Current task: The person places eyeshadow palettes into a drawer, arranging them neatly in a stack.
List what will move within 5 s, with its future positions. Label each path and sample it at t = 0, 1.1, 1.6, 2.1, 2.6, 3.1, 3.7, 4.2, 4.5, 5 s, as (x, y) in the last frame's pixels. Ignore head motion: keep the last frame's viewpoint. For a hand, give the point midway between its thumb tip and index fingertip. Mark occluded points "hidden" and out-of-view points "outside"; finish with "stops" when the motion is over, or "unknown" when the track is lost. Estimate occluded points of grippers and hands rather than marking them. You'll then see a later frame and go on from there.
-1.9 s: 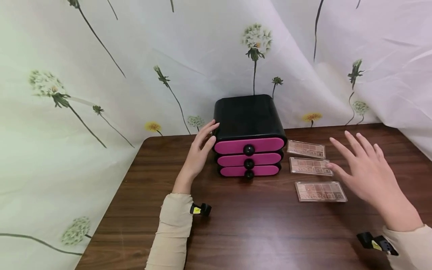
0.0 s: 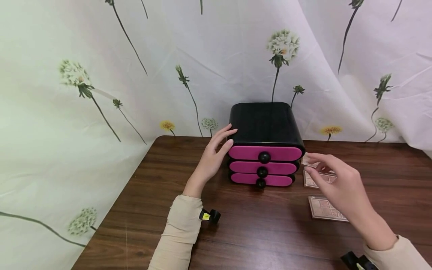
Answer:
pink drawer with black knob: (265, 153) (265, 153) (265, 154) (265, 159) (266, 163) (266, 168) (267, 173) stops
right hand: (298, 164) (256, 158) (256, 160) (257, 168) (257, 177) (256, 183) (258, 192) (258, 197) stops

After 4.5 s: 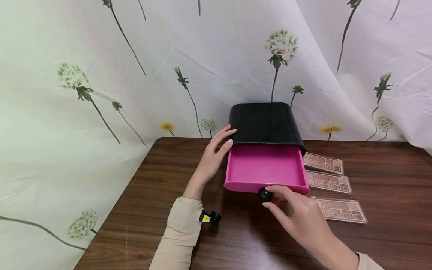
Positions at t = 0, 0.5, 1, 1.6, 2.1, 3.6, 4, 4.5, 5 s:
clear eyeshadow palette: (340, 210) (340, 210) (340, 210) (340, 210) (340, 210) (340, 212) (345, 207) (348, 197) (334, 181)
right hand: (257, 198) (259, 199) (296, 212) (327, 213) (339, 213) (341, 216) (348, 213) (348, 203) (336, 187)

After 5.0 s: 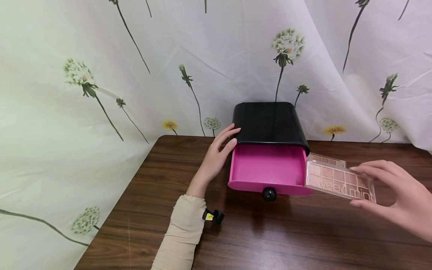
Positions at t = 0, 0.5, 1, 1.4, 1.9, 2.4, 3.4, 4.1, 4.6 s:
clear eyeshadow palette: (340, 181) (302, 166) (273, 165) (268, 170) stops
right hand: (341, 188) (304, 171) (274, 168) (268, 172) (267, 172) (273, 165) (323, 172) (335, 177) (331, 182)

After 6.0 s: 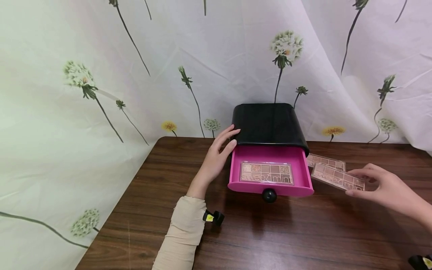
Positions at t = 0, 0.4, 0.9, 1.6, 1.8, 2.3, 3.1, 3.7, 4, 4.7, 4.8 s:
clear eyeshadow palette: (338, 178) (343, 179) (349, 177) (318, 174) (308, 171) (281, 167) (273, 173) stops
right hand: (338, 183) (345, 185) (352, 184) (320, 181) (308, 176) (280, 170) (275, 167) (288, 162) (304, 161) (328, 160) (328, 160)

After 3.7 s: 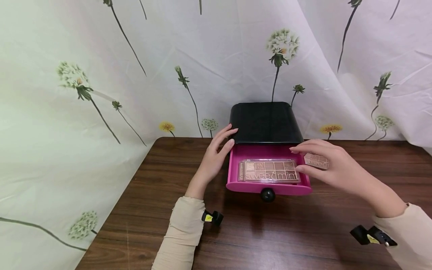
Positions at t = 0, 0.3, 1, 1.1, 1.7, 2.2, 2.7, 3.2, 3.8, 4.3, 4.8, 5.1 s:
clear eyeshadow palette: (319, 161) (319, 161) (319, 161) (319, 161) (319, 161) (322, 163) (322, 162) (324, 164) (335, 167) (343, 169) (335, 172) (315, 171)
right hand: (286, 161) (302, 160) (325, 159) (325, 158) (327, 157) (319, 161) (317, 164) (319, 165) (332, 168) (339, 172) (332, 174) (311, 173)

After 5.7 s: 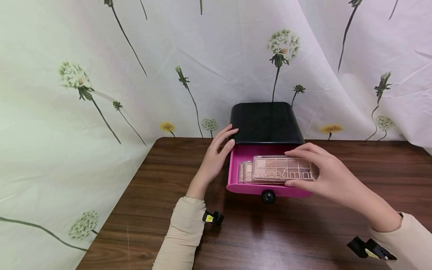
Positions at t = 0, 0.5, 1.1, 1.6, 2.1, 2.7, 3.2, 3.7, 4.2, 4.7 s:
pink drawer with black knob: (269, 187) (269, 187) (269, 187) (269, 187) (269, 187) (268, 187) (270, 181) (269, 169) (267, 160) (266, 154)
clear eyeshadow palette: (285, 170) (276, 170) (275, 170) (275, 170) (275, 170) (275, 170) (275, 170) (275, 170) (275, 170) hidden
right hand: (277, 169) (270, 169) (275, 170) (276, 190) (262, 203) (259, 201) (259, 192) (261, 178) (260, 169) (258, 161)

